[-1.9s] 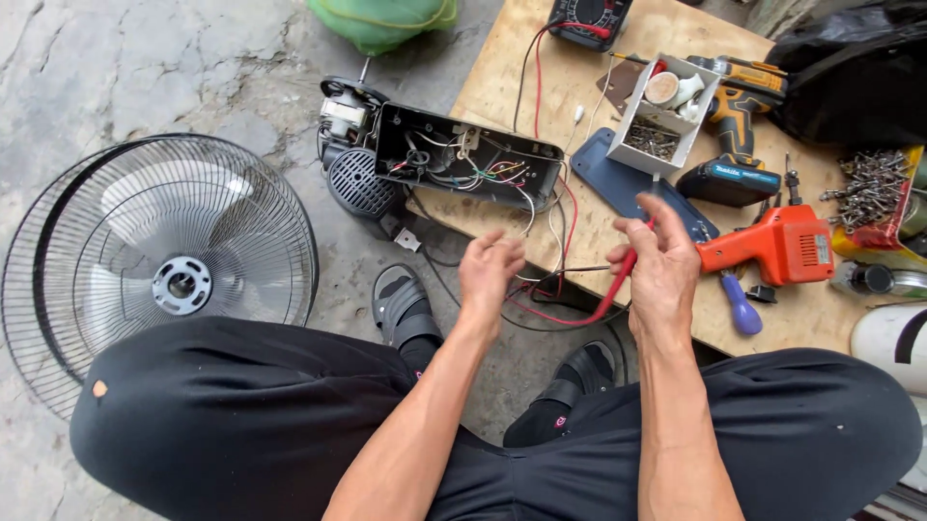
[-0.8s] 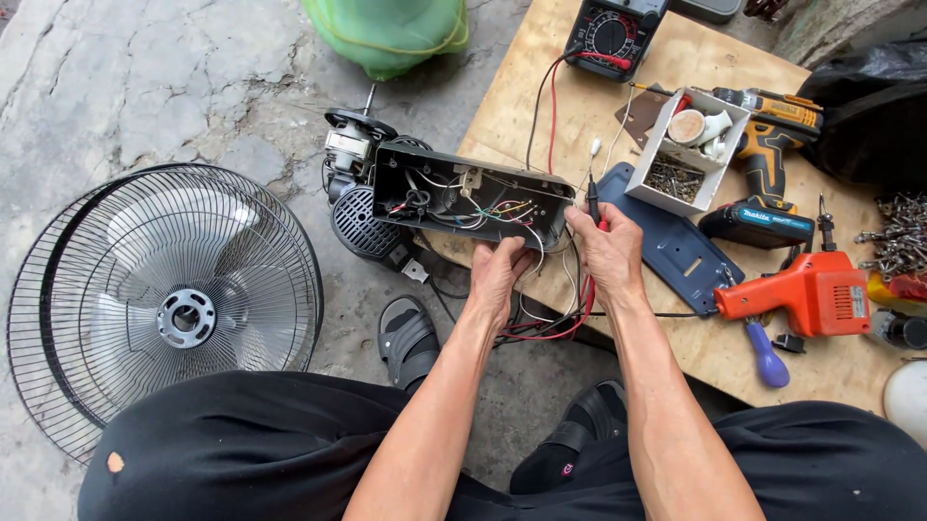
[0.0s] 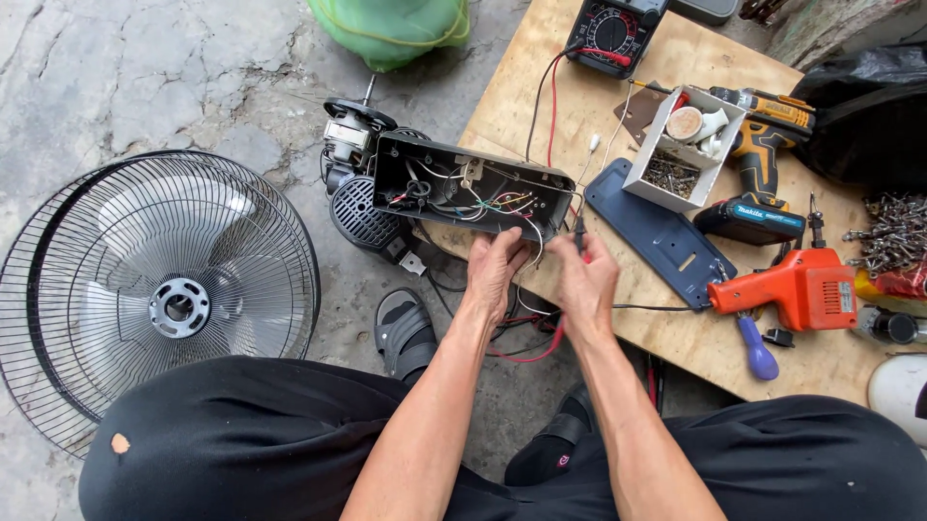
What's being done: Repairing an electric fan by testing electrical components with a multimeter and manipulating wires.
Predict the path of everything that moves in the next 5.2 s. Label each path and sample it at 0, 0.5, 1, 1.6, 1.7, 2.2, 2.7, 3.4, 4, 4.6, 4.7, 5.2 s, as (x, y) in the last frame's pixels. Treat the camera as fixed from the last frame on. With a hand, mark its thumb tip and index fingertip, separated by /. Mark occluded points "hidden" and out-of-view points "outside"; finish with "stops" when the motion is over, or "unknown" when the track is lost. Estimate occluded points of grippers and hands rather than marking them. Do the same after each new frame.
red multimeter probe: (584, 249) (596, 256) (597, 244) (604, 247) (606, 246) (598, 253) (605, 255) (594, 320) (555, 284) (585, 287) (589, 290) (579, 303)
black multimeter probe: (579, 232) (588, 234) (591, 225) (601, 228) (601, 226) (588, 233) (594, 234) (568, 275) (523, 251) (544, 248) (547, 251) (535, 264)
white power plug with black cord: (413, 263) (413, 263) (413, 263) (413, 263) (413, 263) (413, 263) (413, 263) (409, 266) (425, 272) (504, 235) (513, 239) (504, 249)
left hand: (524, 228)/(510, 211) (522, 228)/(507, 212) (520, 226)/(510, 214) (516, 224)/(509, 216) (518, 223)/(513, 214) (519, 229)/(508, 218) (519, 234)/(510, 226) (429, 265)/(404, 271) (439, 273)/(424, 284) (489, 224)/(509, 201) (505, 232)/(514, 207) (505, 236)/(513, 227)
right hand: (550, 238)/(560, 240) (561, 243)/(565, 242) (575, 229)/(572, 233) (587, 231)/(586, 238) (585, 231)/(583, 237) (571, 244)/(571, 249) (578, 241)/(580, 241) (557, 295)/(557, 274) (528, 265)/(517, 255) (555, 259)/(538, 251) (557, 262)/(539, 254) (548, 279)/(531, 271)

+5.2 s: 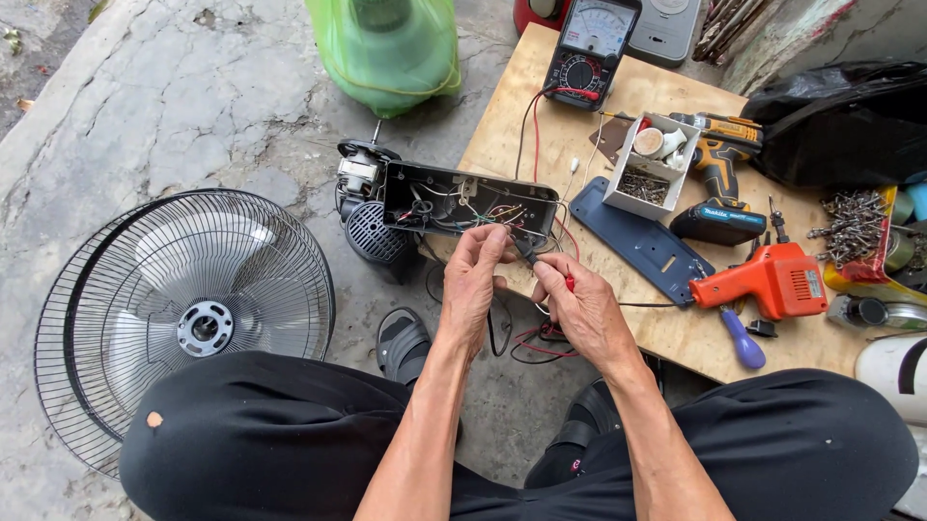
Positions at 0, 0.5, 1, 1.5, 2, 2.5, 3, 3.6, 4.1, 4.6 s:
red multimeter probe: (569, 287) (569, 285) (627, 250) (591, 263) (551, 260) (549, 265) (550, 265) (560, 271) (559, 301) (536, 288)
black multimeter probe: (529, 256) (530, 260) (547, 283) (550, 279) (553, 293) (553, 296) (546, 292) (557, 301) (551, 330) (529, 311)
white power plug with black cord: (501, 243) (501, 248) (504, 249) (516, 241) (517, 250) (519, 254) (521, 252) (530, 262) (515, 289) (488, 282)
left hand: (501, 233)/(507, 228) (507, 240)/(507, 234) (515, 247)/(515, 243) (520, 240)/(526, 238) (528, 249)/(534, 248) (528, 255)/(533, 251) (528, 252)/(525, 230) (533, 264)/(538, 247) (536, 283)/(533, 270) (507, 273)/(504, 260)
right hand: (541, 266)/(526, 264) (539, 269)/(525, 269) (606, 219)/(602, 228) (580, 219)/(565, 207) (543, 256)/(532, 227) (543, 260)/(527, 242) (545, 252)/(539, 242) (548, 258)/(544, 251) (589, 242)/(587, 239) (552, 249)/(555, 236)

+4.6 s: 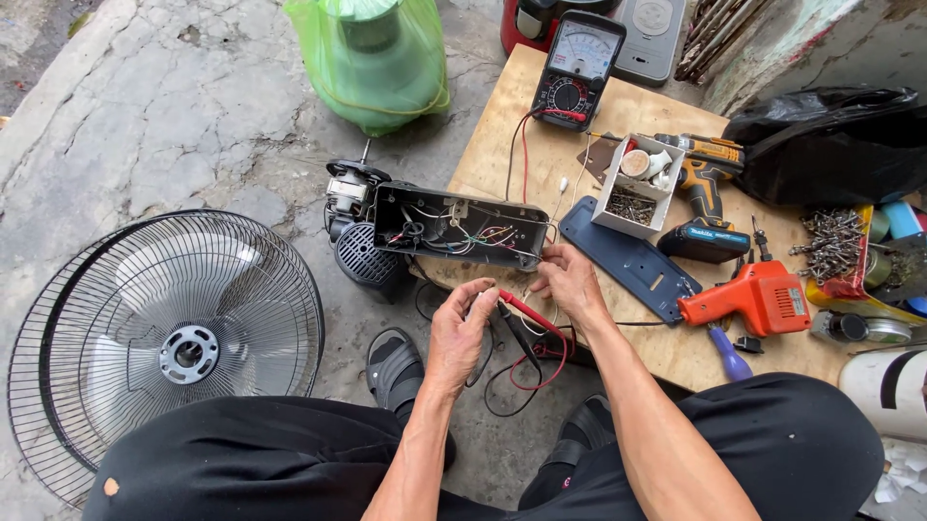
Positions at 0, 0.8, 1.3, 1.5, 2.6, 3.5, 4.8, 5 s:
right hand: (540, 267)/(542, 253) (548, 269)/(556, 277) stops

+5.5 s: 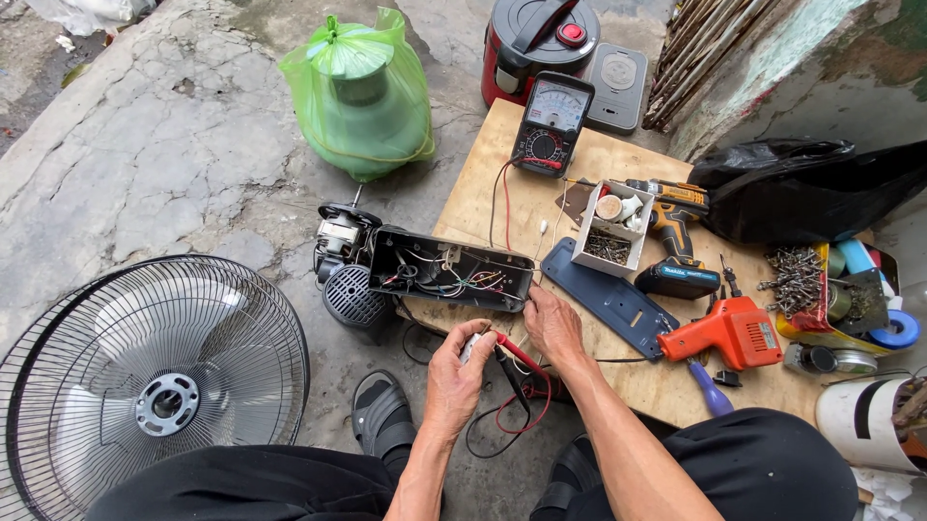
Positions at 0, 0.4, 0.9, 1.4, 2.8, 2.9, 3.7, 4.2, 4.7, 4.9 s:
right hand: (533, 305)/(536, 315) (533, 304)/(536, 311) (532, 305)/(534, 311) (534, 305)/(540, 315) (533, 308)/(526, 312) (533, 309)/(527, 313) (533, 308)/(525, 313) (536, 307)/(527, 311) (534, 312)/(523, 300) (538, 315)/(526, 296)

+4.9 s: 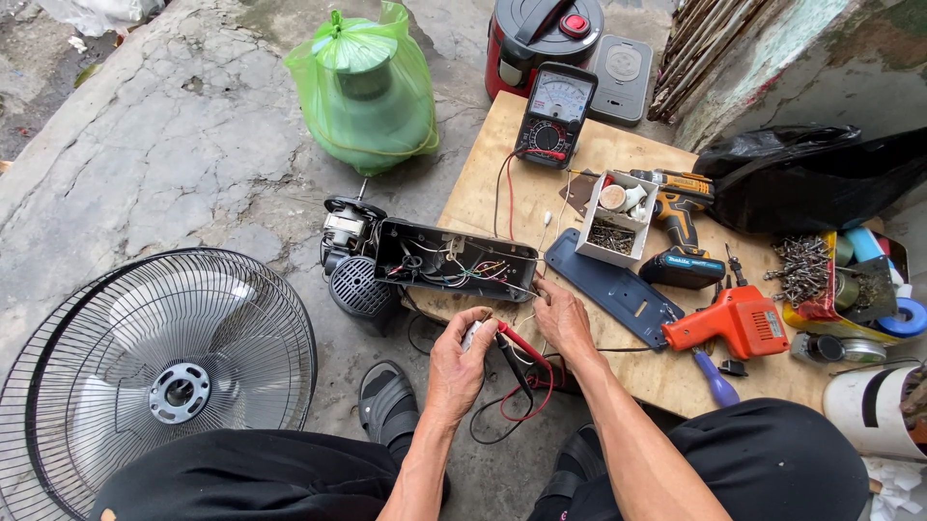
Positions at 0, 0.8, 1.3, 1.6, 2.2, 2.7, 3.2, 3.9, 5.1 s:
red multimeter probe: (521, 343) (523, 344) (526, 343) (519, 339) (505, 331) (510, 344) (519, 403) stops
black multimeter probe: (514, 366) (517, 367) (520, 367) (517, 369) (515, 364) (519, 337) (506, 420) stops
white power plug with black cord: (472, 334) (475, 336) (477, 334) (466, 330) (465, 328) (436, 332) (402, 308) (407, 333) (407, 333)
fan body with exposed motor and wiring: (433, 256) (433, 256) (433, 256) (433, 256) (433, 256) (433, 256) (433, 256) (429, 260) (443, 240)
left hand: (494, 325)/(490, 314) (496, 326)/(491, 314) (495, 324)/(488, 312) (484, 320)/(479, 309) (483, 321)/(482, 310) (442, 324)/(437, 317) (380, 304)/(394, 297) (390, 305)/(337, 253) (341, 208)/(343, 231)
right hand: (541, 303)/(528, 285) (541, 306)/(534, 289) (547, 279)/(543, 282) (487, 319)/(472, 311) (487, 350)/(482, 313) (504, 359)/(503, 367) (467, 329)/(470, 335) (408, 297)/(383, 218) (416, 261)/(384, 191)

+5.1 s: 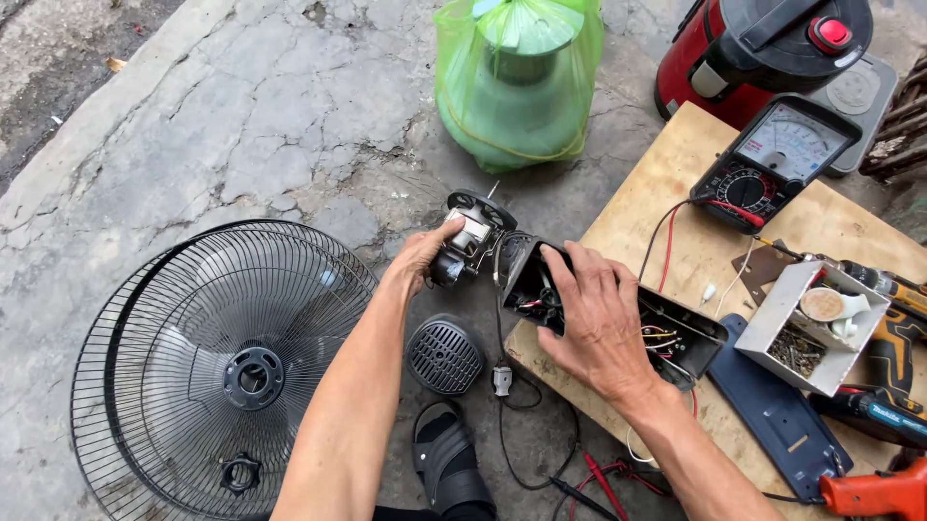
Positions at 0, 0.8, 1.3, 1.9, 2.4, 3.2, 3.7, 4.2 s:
white power plug with black cord: (501, 381) (501, 381) (501, 381) (501, 381) (501, 381) (470, 412) (381, 386) (429, 425)
fan body with exposed motor and wiring: (579, 297) (622, 451) (639, 503) (631, 418) (619, 459) (599, 397) stops
left hand: (465, 224)/(455, 241) (637, 476)/(532, 263) outside/(689, 444) (770, 447)/(716, 341) (798, 374)/(689, 310) (527, 448)/(508, 451) (500, 402)/(497, 396) (557, 417)/(549, 423)
right hand: (549, 330)/(544, 248) outside (688, 479)/(690, 423) (574, 436)/(632, 368) (608, 493)/(621, 407) (596, 404)/(592, 375) (598, 406)/(596, 369) (591, 413)/(596, 371)

